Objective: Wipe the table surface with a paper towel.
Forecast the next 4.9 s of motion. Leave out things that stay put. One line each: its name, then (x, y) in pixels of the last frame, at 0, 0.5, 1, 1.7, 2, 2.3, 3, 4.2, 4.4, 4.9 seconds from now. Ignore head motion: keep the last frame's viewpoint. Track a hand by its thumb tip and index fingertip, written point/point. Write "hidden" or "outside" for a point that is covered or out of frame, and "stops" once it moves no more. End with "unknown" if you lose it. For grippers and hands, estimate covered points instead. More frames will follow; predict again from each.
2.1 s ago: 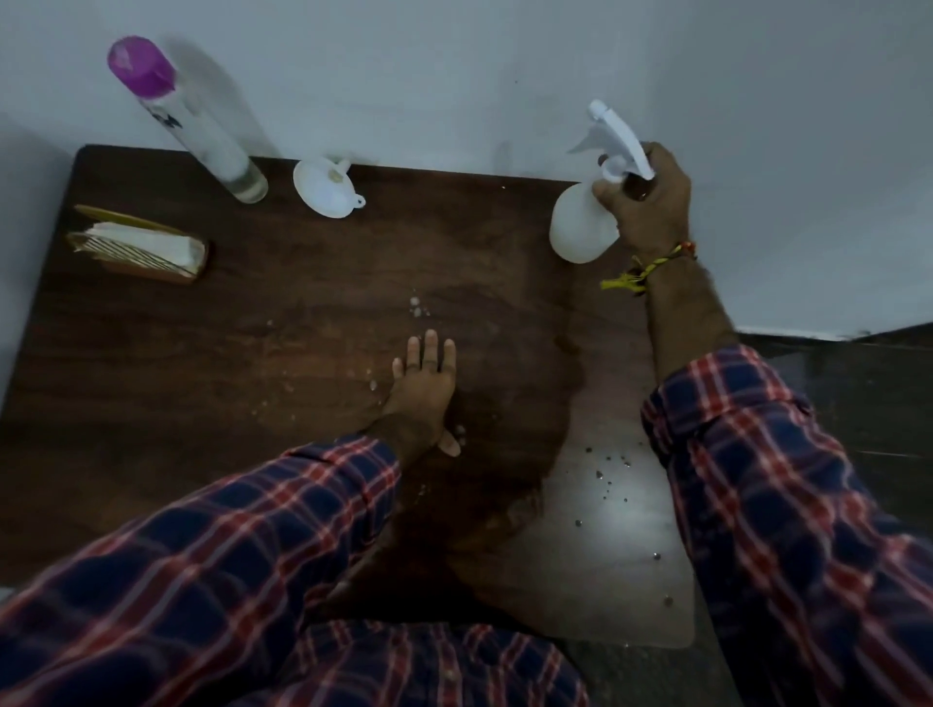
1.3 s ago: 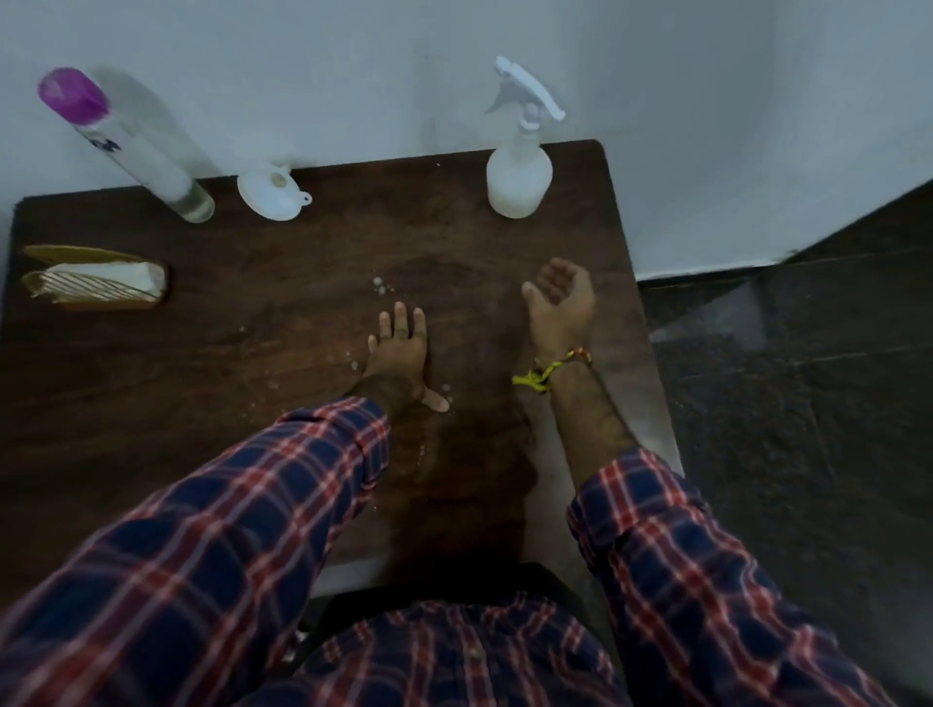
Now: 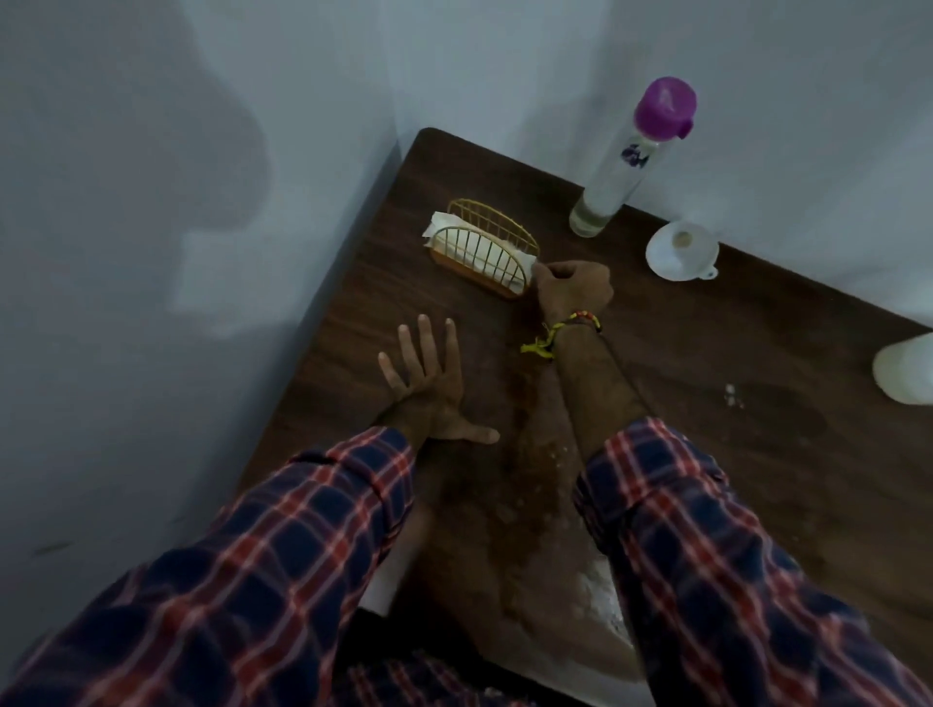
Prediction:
folded white paper towel: hidden (484, 235) (499, 228) (600, 233) (655, 384) (698, 505) (578, 358) (576, 515) (589, 456) (607, 527)
left hand: (498, 441)/(445, 324) (503, 441)/(447, 323) (502, 440)/(446, 324) (500, 440)/(443, 321) (502, 440)/(450, 337) (516, 487)/(488, 417) (519, 487)/(486, 404) (489, 467)/(484, 418) (502, 486)/(495, 438) (535, 541)/(530, 482)
right hand: (536, 260)/(538, 269) (525, 248)/(531, 253) (537, 213)/(542, 217) (584, 244)/(606, 229) (668, 389)/(660, 373) (708, 494)/(700, 502) (556, 395)/(571, 353) (531, 557)/(571, 516) (541, 488)/(583, 451) (554, 563)/(598, 522)

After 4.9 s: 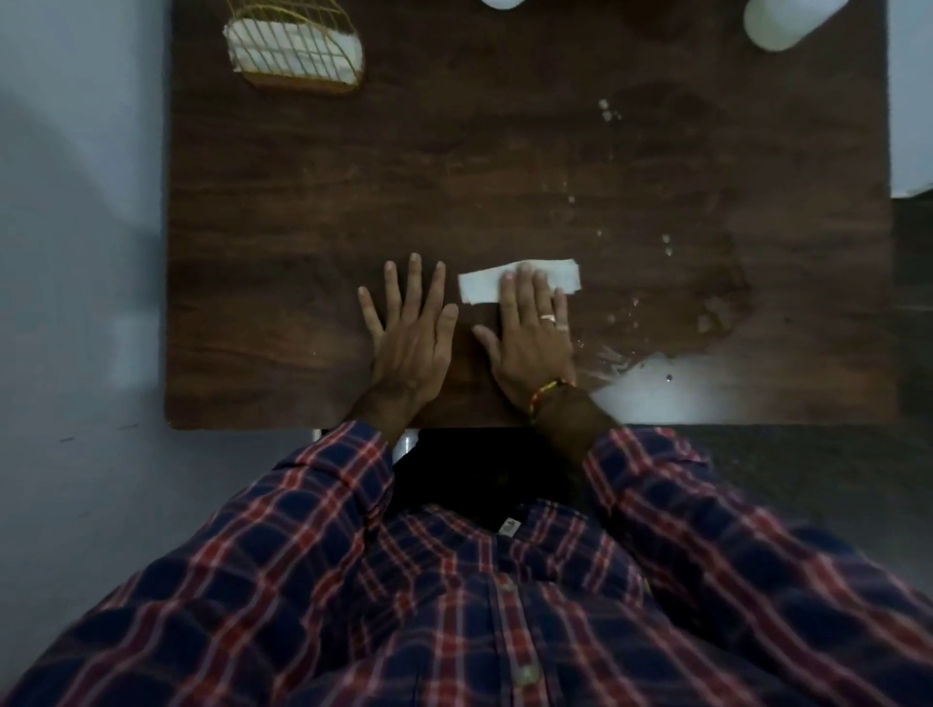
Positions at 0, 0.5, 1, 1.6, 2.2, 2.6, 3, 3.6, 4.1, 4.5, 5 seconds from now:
folded white paper towel: (519, 280) (578, 305) (655, 301) (637, 284) (600, 255) (583, 176) (637, 93) (534, 105) (428, 107) (553, 102) (579, 202)
left hand: (448, 308)/(434, 268) (499, 322)/(487, 280) (540, 309)/(532, 269) (540, 272)/(505, 226) (536, 265)/(502, 217) (530, 256)/(496, 222) (519, 236)/(489, 187) (528, 237)/(494, 189) (415, 241)/(378, 221) (424, 266)/(386, 218) (441, 283)/(413, 230)
right hand: (480, 327)/(514, 283) (533, 342)/(572, 305) (602, 328)/(646, 303) (594, 321)/(625, 288) (567, 306)/(594, 264) (541, 225)/(565, 181) (583, 119)/(618, 89) (497, 150)/(519, 111) (401, 165)/(421, 130) (507, 145)/(535, 110) (536, 248)/(563, 209)

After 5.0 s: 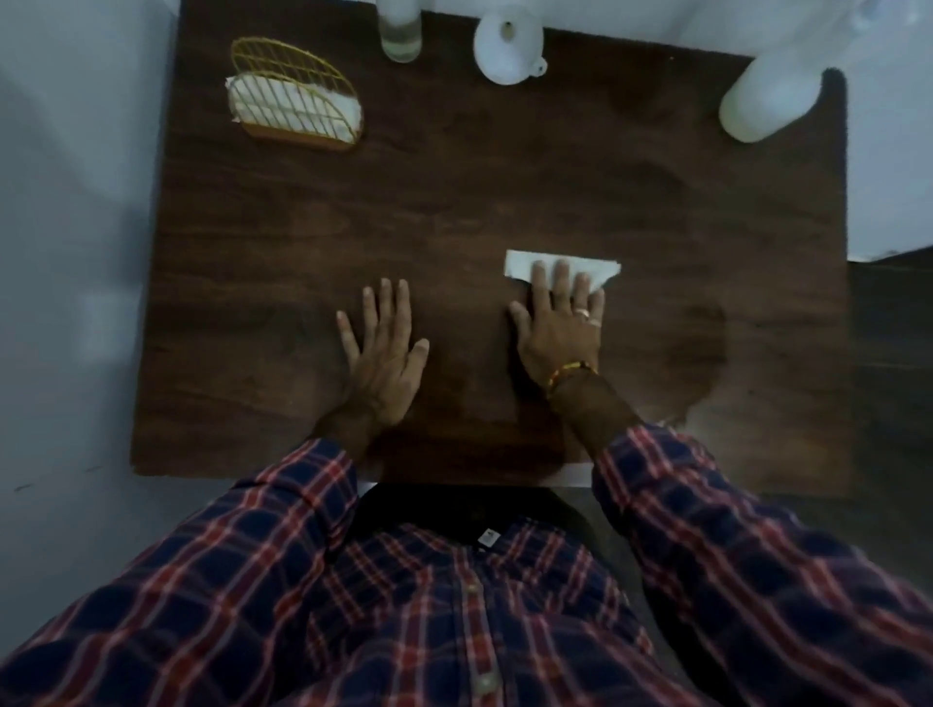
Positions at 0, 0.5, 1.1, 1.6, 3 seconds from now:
folded white paper towel: (561, 270) (630, 361) (608, 359) (542, 387) (790, 401)
left hand: (423, 341)/(399, 287) (475, 364)/(467, 315) (508, 382)/(499, 329) (482, 371)/(478, 318) (676, 376)/(680, 340)
right hand: (518, 310)/(546, 274) (580, 392)/(611, 362) (552, 393)/(583, 362) (515, 418)/(522, 407) (827, 394)/(817, 394)

